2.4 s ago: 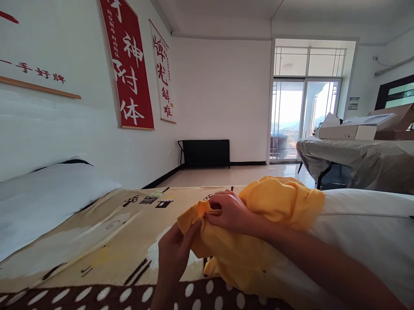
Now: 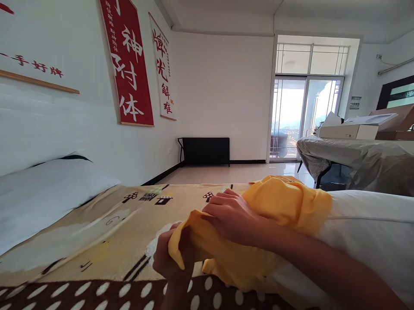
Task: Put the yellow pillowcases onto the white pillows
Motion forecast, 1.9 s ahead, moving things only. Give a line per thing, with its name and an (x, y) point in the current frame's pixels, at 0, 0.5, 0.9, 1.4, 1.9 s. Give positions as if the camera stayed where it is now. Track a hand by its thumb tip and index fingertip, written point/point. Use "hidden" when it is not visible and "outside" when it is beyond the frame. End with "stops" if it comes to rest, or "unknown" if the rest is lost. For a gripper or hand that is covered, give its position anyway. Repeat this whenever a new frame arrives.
yellow pillowcase with carrot print: (249, 245) (249, 242) (262, 218) (250, 237) (251, 247)
white pillow with dark label: (346, 237) (346, 237) (346, 237) (349, 234) (355, 237)
right hand: (204, 216)/(211, 223) (207, 215)/(214, 225) (210, 226)/(212, 230) (224, 201)/(222, 199) (213, 214)/(207, 217)

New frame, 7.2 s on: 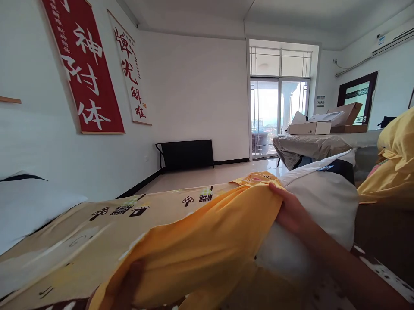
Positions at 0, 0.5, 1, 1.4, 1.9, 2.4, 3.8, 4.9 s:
yellow pillowcase with carrot print: (207, 245) (212, 222) (192, 216) (197, 222) (217, 232) (213, 238) (203, 234) (203, 233)
white pillow with dark label: (307, 220) (301, 219) (269, 216) (266, 219) (276, 223) (277, 220) (275, 219) (272, 221)
right hand: (268, 185)/(261, 183) (296, 162)/(293, 156) (256, 186)/(252, 183) (255, 184)/(253, 179) (266, 189)/(262, 189) (254, 221)/(244, 212) (228, 216)/(221, 205) (274, 197)/(270, 196)

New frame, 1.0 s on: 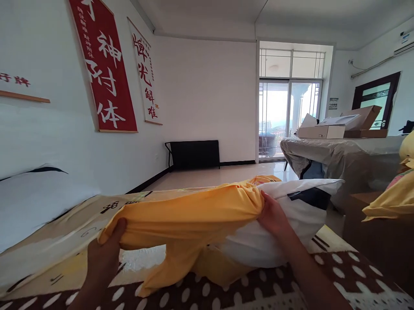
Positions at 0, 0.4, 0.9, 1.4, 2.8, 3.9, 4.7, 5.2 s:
yellow pillowcase with carrot print: (191, 220) (195, 225) (215, 238) (211, 244) (200, 241) (201, 239) (177, 220) (170, 220)
white pillow with dark label: (272, 226) (268, 229) (279, 234) (280, 231) (278, 230) (275, 232) (253, 224) (244, 227)
left hand: (131, 219)/(123, 231) (146, 221)/(142, 201) (220, 219)/(217, 212) (218, 223)/(211, 202) (221, 187)/(217, 198) (196, 207)/(203, 208) (162, 201)/(159, 206) (155, 202)/(156, 207)
right hand: (259, 191)/(255, 188) (258, 190)/(256, 184) (270, 196)/(266, 195) (255, 231)/(245, 219) (228, 223)/(221, 210) (278, 206)/(273, 204) (251, 218)/(246, 211) (233, 198)/(226, 195)

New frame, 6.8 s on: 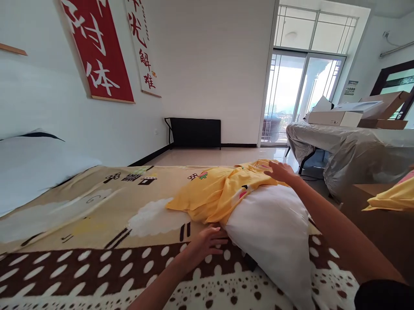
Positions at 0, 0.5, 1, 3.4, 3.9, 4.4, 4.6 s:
yellow pillowcase with carrot print: (220, 191) (228, 167) (227, 188) (219, 212) (215, 214) (217, 214) (219, 214)
white pillow with dark label: (265, 228) (249, 218) (228, 232) (223, 230) (222, 235) (222, 239) (222, 239)
right hand: (264, 173)/(267, 170) (266, 184)/(268, 185) (246, 197)/(249, 193) (252, 202)/(252, 206) (254, 200)/(253, 199) (258, 207)/(251, 202) (253, 207)/(247, 200)

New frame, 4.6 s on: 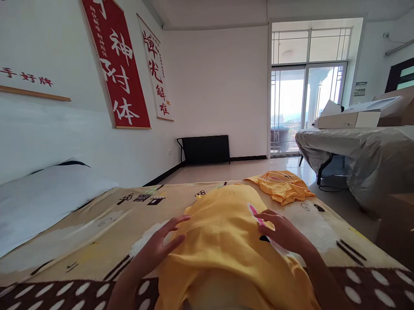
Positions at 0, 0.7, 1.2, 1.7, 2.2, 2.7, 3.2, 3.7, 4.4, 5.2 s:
yellow pillowcase with carrot print: (223, 237) (223, 234) (224, 234) (226, 236) (224, 234) (223, 235) (222, 236) (217, 230) (224, 234) (220, 236)
white pillow with dark label: (225, 274) (225, 274) (225, 273) (226, 268) (226, 265) (225, 266) (222, 267) (223, 261) (224, 261) (222, 264)
left hand: (183, 236)/(188, 222) (193, 230)/(193, 235) (201, 224)/(199, 233) (209, 234)/(204, 245) (211, 240)/(209, 241) (206, 251)/(213, 233) (209, 228)/(211, 236) (221, 249)/(224, 259) (202, 233)/(204, 236) (193, 224)/(194, 233)
right hand: (262, 229)/(255, 219) (255, 227)/(252, 231) (249, 228)/(247, 237) (244, 228)/(244, 238) (234, 245)/(234, 242) (239, 244)/(237, 255) (238, 247)/(234, 258) (243, 232)/(237, 222) (245, 226)/(249, 238) (250, 224)/(244, 226)

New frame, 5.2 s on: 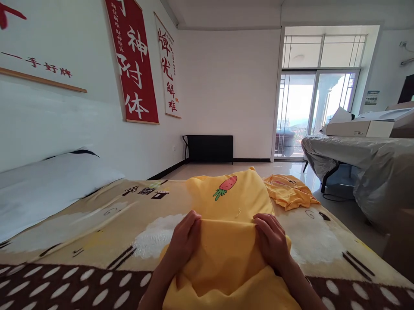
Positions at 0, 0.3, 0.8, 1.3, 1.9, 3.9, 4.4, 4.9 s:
yellow pillowcase with carrot print: (226, 234) (228, 237) (228, 236) (230, 233) (231, 239) (233, 221) (233, 235) (232, 218)
white pillow with dark label: (228, 263) (229, 265) (229, 263) (233, 261) (232, 266) (240, 274) stops
left hand: (201, 220)/(201, 229) (210, 229)/(206, 240) (211, 231)/(212, 227) (206, 224)/(199, 241) (210, 234)/(214, 227) (194, 257)/(211, 241) unknown
right hand: (257, 226)/(251, 227) (250, 227)/(251, 236) (251, 228)/(249, 220) (254, 223)/(260, 238) (252, 229)/(252, 220) (283, 247)/(264, 243) (317, 280)/(309, 296) (296, 223)/(291, 230)

